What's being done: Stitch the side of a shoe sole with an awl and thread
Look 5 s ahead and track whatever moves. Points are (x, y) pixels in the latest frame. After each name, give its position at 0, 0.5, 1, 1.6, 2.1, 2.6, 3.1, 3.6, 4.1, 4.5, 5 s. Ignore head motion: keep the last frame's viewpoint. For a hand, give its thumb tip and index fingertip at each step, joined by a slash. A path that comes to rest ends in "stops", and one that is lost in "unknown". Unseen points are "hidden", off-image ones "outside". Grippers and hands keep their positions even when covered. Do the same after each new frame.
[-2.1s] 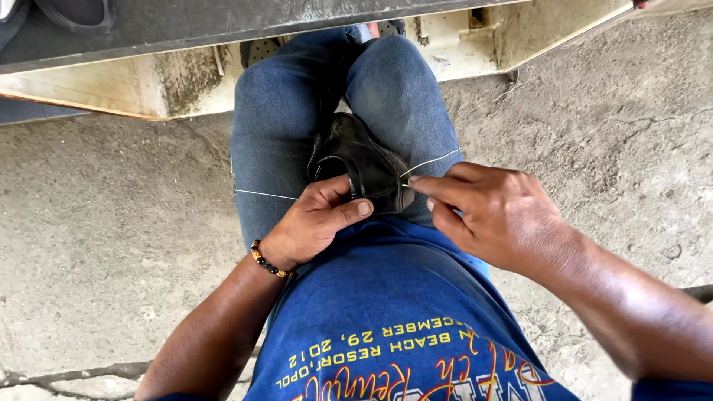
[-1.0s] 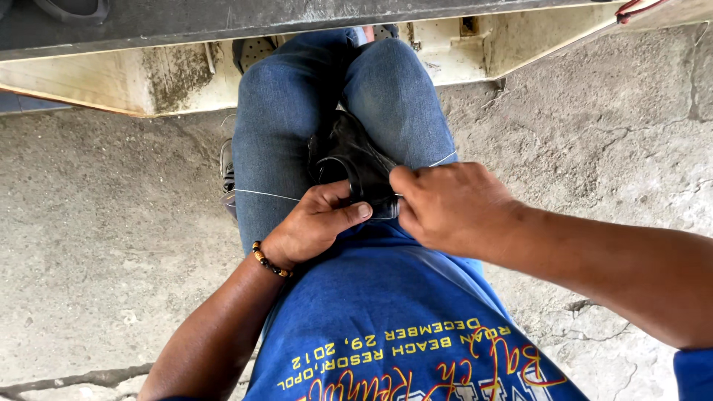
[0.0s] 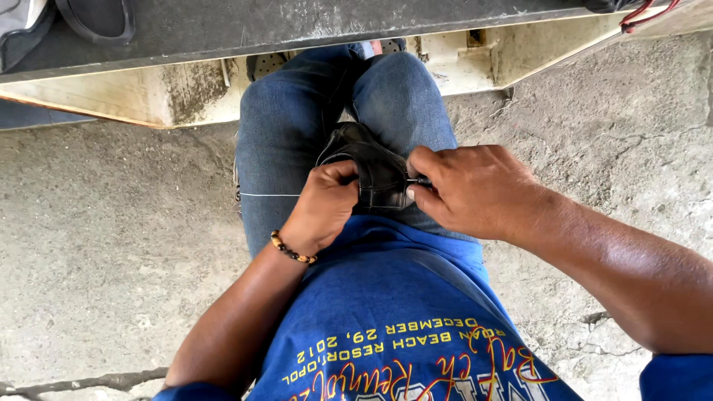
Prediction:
dark-handled stitching awl: (419, 180) (433, 183) (447, 200) (420, 171) (423, 178) (418, 175) (417, 175) (423, 182) (573, 270) (448, 175) (445, 184)
white thread: (273, 195) (419, 170) (416, 187) (314, 172) (316, 182) (401, 177) (400, 178) (402, 183) (498, 223) (435, 215) (391, 197)
left hand: (373, 181)/(381, 174) (389, 192)/(387, 180) (375, 186)/(367, 188) (272, 172)/(264, 173) (287, 177)/(282, 158) (328, 196)/(334, 176) (333, 203)/(340, 186) (338, 206)/(342, 190) (422, 190)/(420, 186) (448, 183)/(462, 167) (411, 263)/(417, 239)
right hand: (416, 191)/(429, 175) (415, 191)/(451, 183) (429, 204)/(428, 198) (422, 179)/(418, 166) (418, 180)/(411, 168) (423, 182)/(417, 171) (423, 179)/(415, 170) (428, 187)/(420, 176) (562, 293)/(526, 226) (423, 172)/(420, 171) outside/(681, 115)

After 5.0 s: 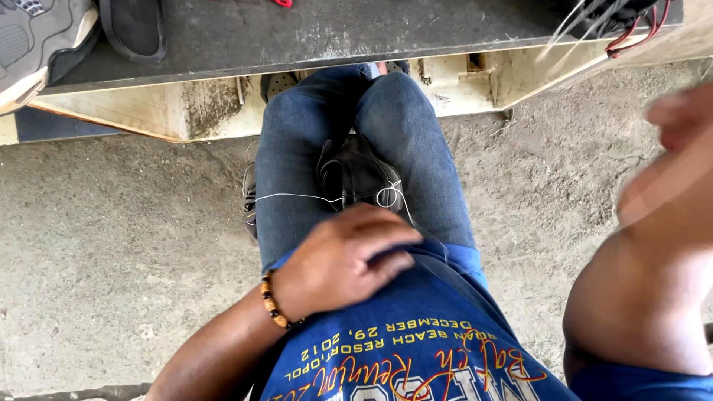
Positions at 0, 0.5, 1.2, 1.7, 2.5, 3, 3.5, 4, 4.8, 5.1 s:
black leather shoe: (359, 173) (359, 173) (359, 173) (360, 160) (369, 157) (365, 160) (367, 161) (370, 164) (370, 165) (363, 167)
dark-handled stitching awl: (440, 185) (437, 193) (411, 197) (455, 174) (408, 179) (395, 173) (404, 173) (407, 173) (441, 163) (422, 176)
white thread: (390, 196) (396, 191) (394, 186) (420, 153) (416, 149) (416, 149) (416, 149) (346, 169) (417, 157) (405, 166)
left hand: (408, 252)/(413, 232) (333, 209)/(328, 203) (326, 188)/(307, 200) (360, 194)/(364, 174) (373, 190)/(381, 186) (372, 189)/(382, 173) (359, 186)/(352, 171) (324, 183)/(333, 181) (374, 182)/(370, 181) (324, 174)/(320, 181)
right hand: outside/(644, 119) (422, 195)/(422, 203) (373, 196)/(410, 190) (444, 176)/(435, 161) (424, 192)/(416, 181) (404, 192)/(416, 189) (405, 187)/(409, 168) (411, 181)/(422, 171) (399, 188)/(445, 164) (433, 173)/(422, 175)

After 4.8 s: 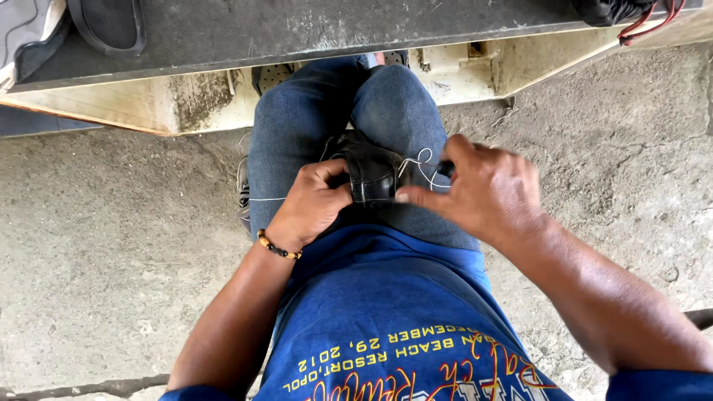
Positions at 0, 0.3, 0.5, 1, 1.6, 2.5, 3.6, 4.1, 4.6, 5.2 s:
dark-handled stitching awl: (444, 168) (423, 181) (420, 179) (410, 177) (563, 264) (558, 93) (407, 186) (419, 195) (422, 195) (397, 192)
white thread: (419, 163) (404, 171) (309, 173) (311, 183) (482, 218) (408, 167) (313, 186) (417, 155) stops
left hand: (372, 185)/(368, 184) (319, 176)/(315, 183) (282, 170)/(270, 180) (283, 175)/(278, 162) (413, 180)/(412, 180) (322, 191)/(326, 177) (299, 187)/(275, 212) (352, 197)/(358, 186) (354, 194)/(365, 182) (364, 196)/(374, 182)
right hand: (399, 195)/(448, 168) (435, 177)/(423, 179) (413, 185)/(404, 169) (417, 181)/(411, 172) (526, 283)/(517, 244) (530, 114)/(543, 88) (373, 190)/(409, 182) (415, 201)/(402, 175) (416, 197)/(403, 182) (402, 189)/(418, 191)

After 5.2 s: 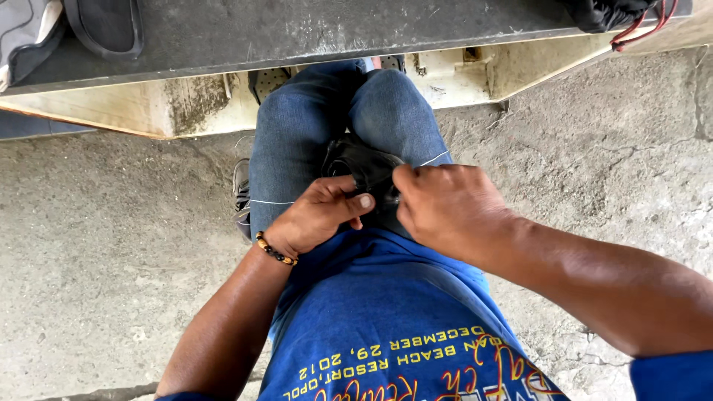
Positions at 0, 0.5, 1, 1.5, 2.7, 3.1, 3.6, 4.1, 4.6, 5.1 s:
dark-handled stitching awl: (396, 197) (408, 167) (404, 171) (425, 176) (410, 174) (418, 179) (632, 272) (446, 161) (405, 189) (613, 95)
white thread: (435, 158) (318, 171) (264, 188) (398, 166) (290, 169) (293, 170) (511, 190) (434, 141) (422, 149) (437, 137)
left hand: (362, 201)/(372, 187) (291, 184)/(295, 174) (360, 184)/(366, 174) (347, 181)/(351, 176) (255, 164)/(252, 151) (252, 165)/(249, 152) (409, 172)/(407, 168) (397, 145)/(400, 135) (388, 164)/(392, 142) (305, 171)/(313, 156)
right hand: (401, 194)/(416, 197) (410, 175)/(421, 165) (404, 183)/(416, 163) (410, 182)/(413, 172) (406, 178)/(398, 168) (413, 182)/(402, 176) (614, 304)/(547, 270) (444, 156)/(438, 156) (376, 188)/(384, 172) (557, 80)/(568, 79)

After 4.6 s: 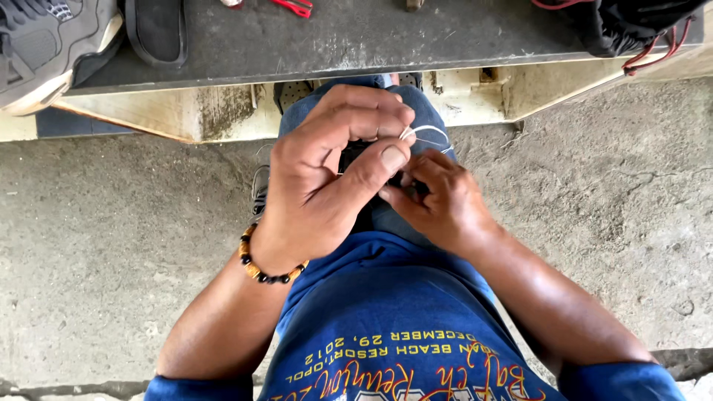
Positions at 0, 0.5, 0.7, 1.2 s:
dark-handled stitching awl: (417, 189) (615, 110) (497, 157) (448, 184)
white thread: (426, 131) (449, 145) (424, 157) (415, 170)
left hand: (399, 151)/(404, 133) (326, 169)/(334, 155) (329, 192)/(326, 181) (340, 196)/(340, 182)
right hand: (390, 188)/(398, 173) (563, 96)/(572, 95) (475, 155)/(485, 124) (412, 194)/(422, 166)

